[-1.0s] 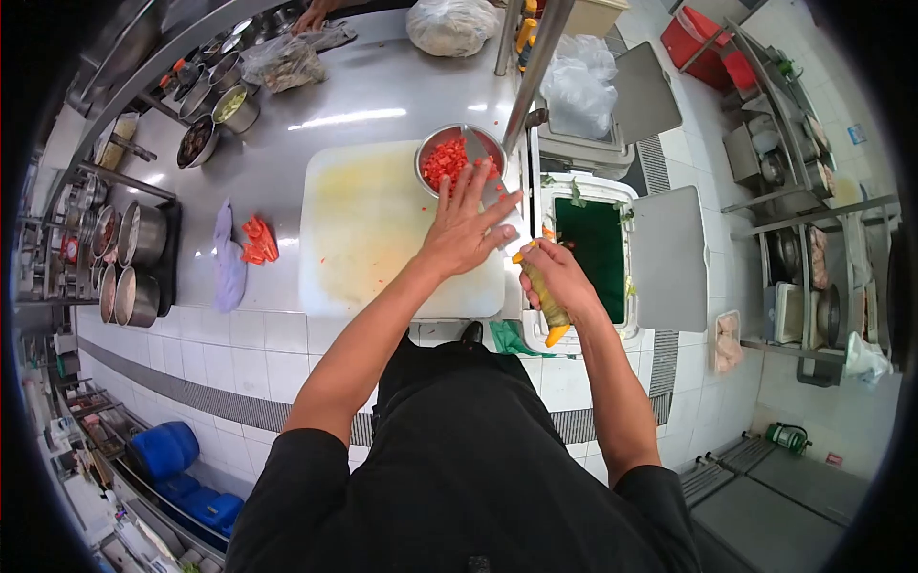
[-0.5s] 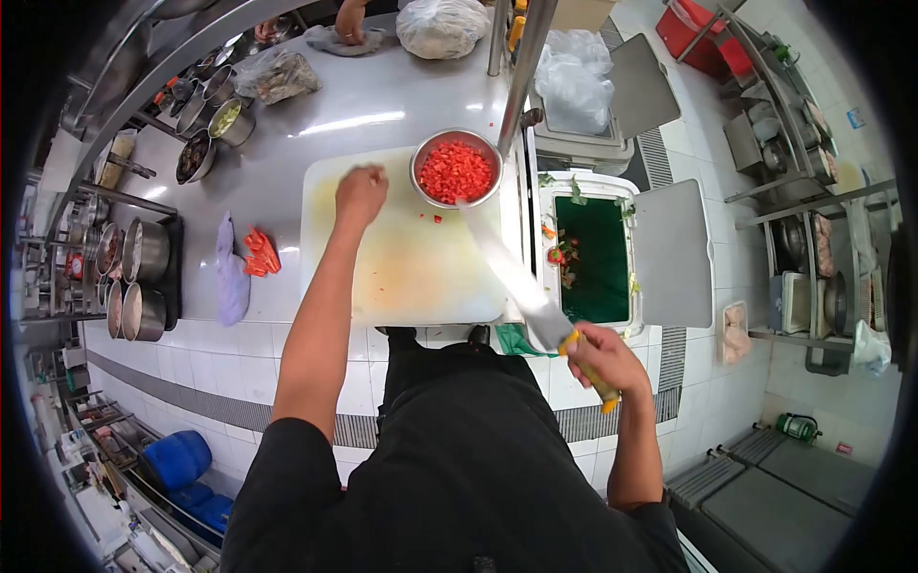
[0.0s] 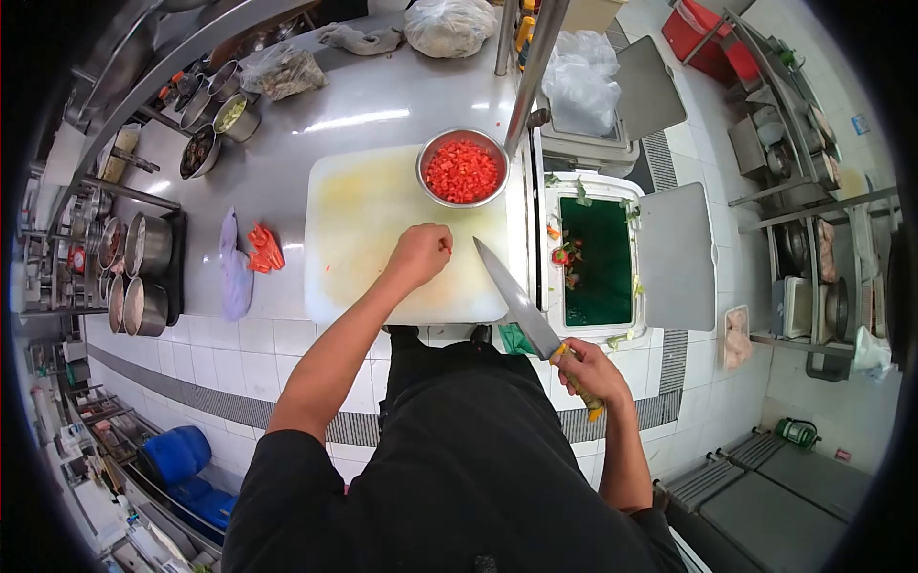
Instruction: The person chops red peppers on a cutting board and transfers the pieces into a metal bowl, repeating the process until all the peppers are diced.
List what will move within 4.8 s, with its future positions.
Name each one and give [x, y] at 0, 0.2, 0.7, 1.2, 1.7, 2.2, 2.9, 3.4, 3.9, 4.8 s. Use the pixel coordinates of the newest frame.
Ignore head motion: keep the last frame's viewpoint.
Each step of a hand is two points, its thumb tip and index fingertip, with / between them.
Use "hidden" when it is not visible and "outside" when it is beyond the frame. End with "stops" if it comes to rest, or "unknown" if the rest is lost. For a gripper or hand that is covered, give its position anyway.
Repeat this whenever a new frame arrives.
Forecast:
large knife with yellow handle: [532, 318] [527, 318] [512, 311] [487, 301] [493, 310] [488, 327] [477, 310] [482, 321] [466, 307] [466, 307]
large red pepper piece: [268, 248] [268, 248] [270, 249] [273, 249] [410, 286] [426, 293] [431, 293] [430, 298] stops
left hand: [443, 247]/[444, 245] [451, 180]/[454, 177] [270, 226]/[265, 231] [281, 261]/[283, 265] [400, 292]/[396, 281] [426, 287]/[422, 269] [432, 288]/[426, 269] [429, 292]/[424, 274] [428, 293]/[423, 277] [422, 292]/[418, 281]
right hand: [553, 357]/[553, 360] [547, 356]/[547, 359] [535, 351]/[536, 354] [506, 337]/[511, 334] [509, 349]/[517, 330] [514, 372]/[524, 354] [502, 350]/[514, 341] [512, 362]/[524, 351] [495, 345]/[507, 334] [496, 344]/[507, 334]

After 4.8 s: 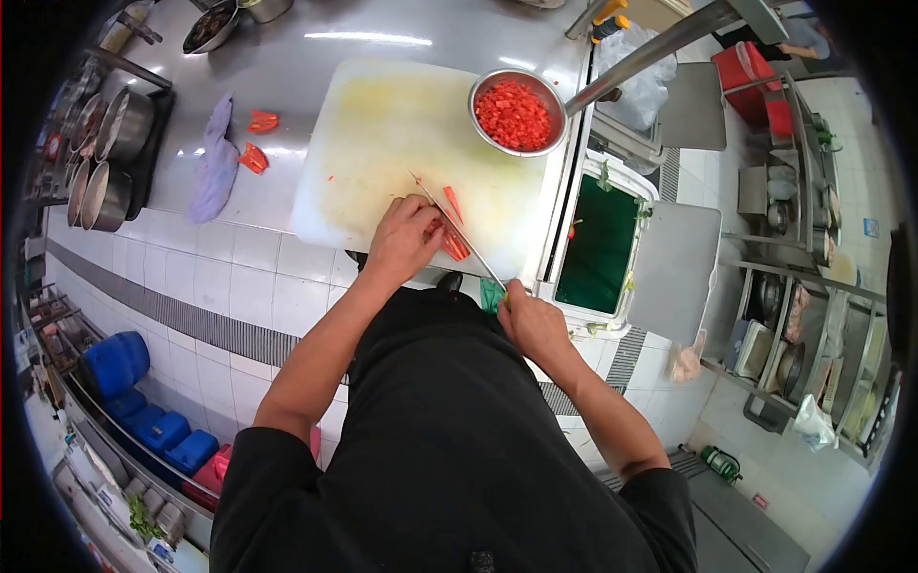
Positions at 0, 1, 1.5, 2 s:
large knife with yellow handle: [479, 258] [483, 270] [476, 264] [453, 238]
right hand: [502, 305]/[516, 298] [510, 321]/[524, 313] [505, 312]/[519, 303] [482, 283]/[496, 277]

